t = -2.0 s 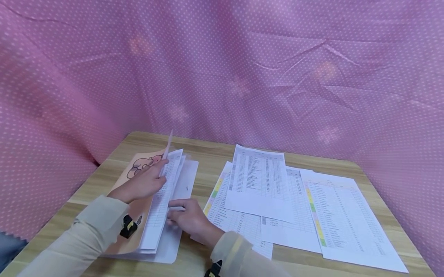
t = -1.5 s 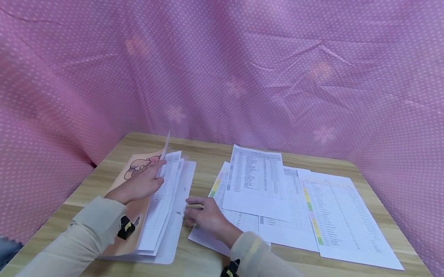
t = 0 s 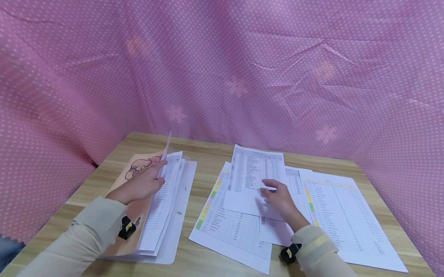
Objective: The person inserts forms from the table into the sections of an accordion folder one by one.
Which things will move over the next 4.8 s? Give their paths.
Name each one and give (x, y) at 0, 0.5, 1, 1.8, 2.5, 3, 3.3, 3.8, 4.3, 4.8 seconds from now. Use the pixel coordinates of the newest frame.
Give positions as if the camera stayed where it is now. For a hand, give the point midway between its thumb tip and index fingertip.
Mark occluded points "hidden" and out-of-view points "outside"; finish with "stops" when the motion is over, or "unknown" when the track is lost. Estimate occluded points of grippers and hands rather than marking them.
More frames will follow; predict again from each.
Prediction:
white form with gray-shaded table: (258, 182) (258, 182) (258, 182) (257, 182) (255, 182) (253, 178) (251, 176) (243, 171) (231, 176) (214, 185)
right hand: (258, 184) (269, 182) (276, 184) (278, 188) (278, 188) (275, 182) (275, 177) (269, 172) (258, 174) (242, 178)

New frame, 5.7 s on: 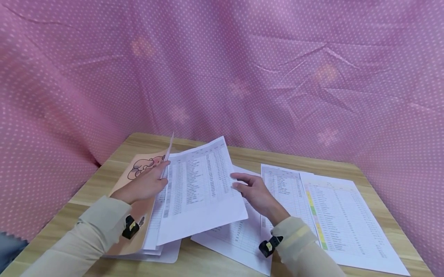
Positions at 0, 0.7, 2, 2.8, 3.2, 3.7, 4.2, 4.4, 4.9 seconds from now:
white form with gray-shaded table: (198, 189) (189, 190) (180, 192) (174, 193) (171, 193) (169, 194) (165, 194) (164, 195) (160, 196)
right hand: (228, 180) (219, 182) (200, 185) (188, 188) (183, 188) (176, 189) (170, 191) (169, 192) (162, 194)

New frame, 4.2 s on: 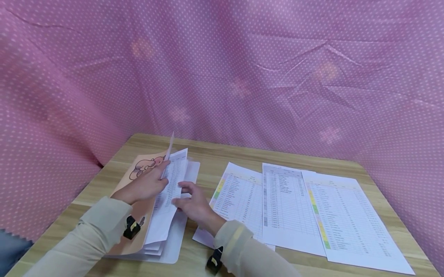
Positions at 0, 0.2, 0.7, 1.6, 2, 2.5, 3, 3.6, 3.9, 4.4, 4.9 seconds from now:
right hand: (171, 192) (170, 193) (163, 195) (179, 193) (212, 189) (257, 185) (295, 191) (351, 209) (363, 216) (372, 228) (371, 226)

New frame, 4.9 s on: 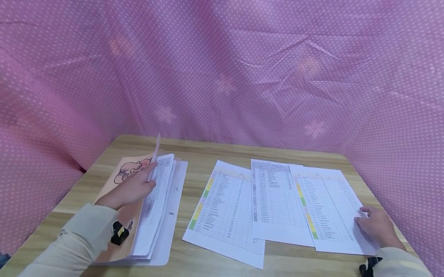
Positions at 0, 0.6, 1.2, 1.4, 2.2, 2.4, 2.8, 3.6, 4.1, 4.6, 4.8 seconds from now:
white form with yellow-green stripe: (336, 209) (335, 208) (335, 206) (334, 206) (329, 199) (326, 193) (320, 191) (308, 183) (299, 182) (287, 182) (282, 183)
right hand: (356, 215) (357, 214) (357, 212) (358, 212) (356, 206) (352, 202) (344, 197) (332, 188) (323, 187) (311, 186) (307, 187)

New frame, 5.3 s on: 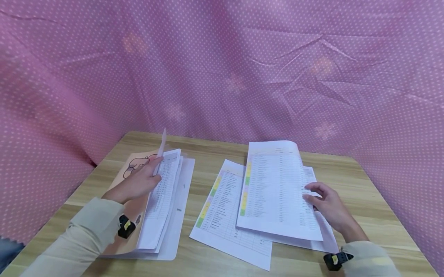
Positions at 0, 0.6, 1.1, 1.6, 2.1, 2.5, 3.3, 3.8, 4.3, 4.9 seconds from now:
white form with yellow-green stripe: (276, 188) (257, 188) (240, 193) (226, 198) (216, 202) (207, 201) (199, 199) (190, 199) (192, 198) (188, 200)
right hand: (301, 190) (281, 189) (264, 191) (250, 193) (241, 195) (232, 193) (223, 191) (213, 193) (218, 188) (213, 192)

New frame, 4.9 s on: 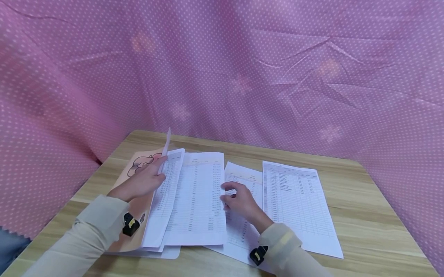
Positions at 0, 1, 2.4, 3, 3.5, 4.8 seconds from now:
white form with yellow-green stripe: (191, 199) (186, 200) (177, 201) (175, 199) (173, 199) (171, 199)
right hand: (217, 192) (207, 190) (188, 189) (182, 186) (180, 188) (175, 188)

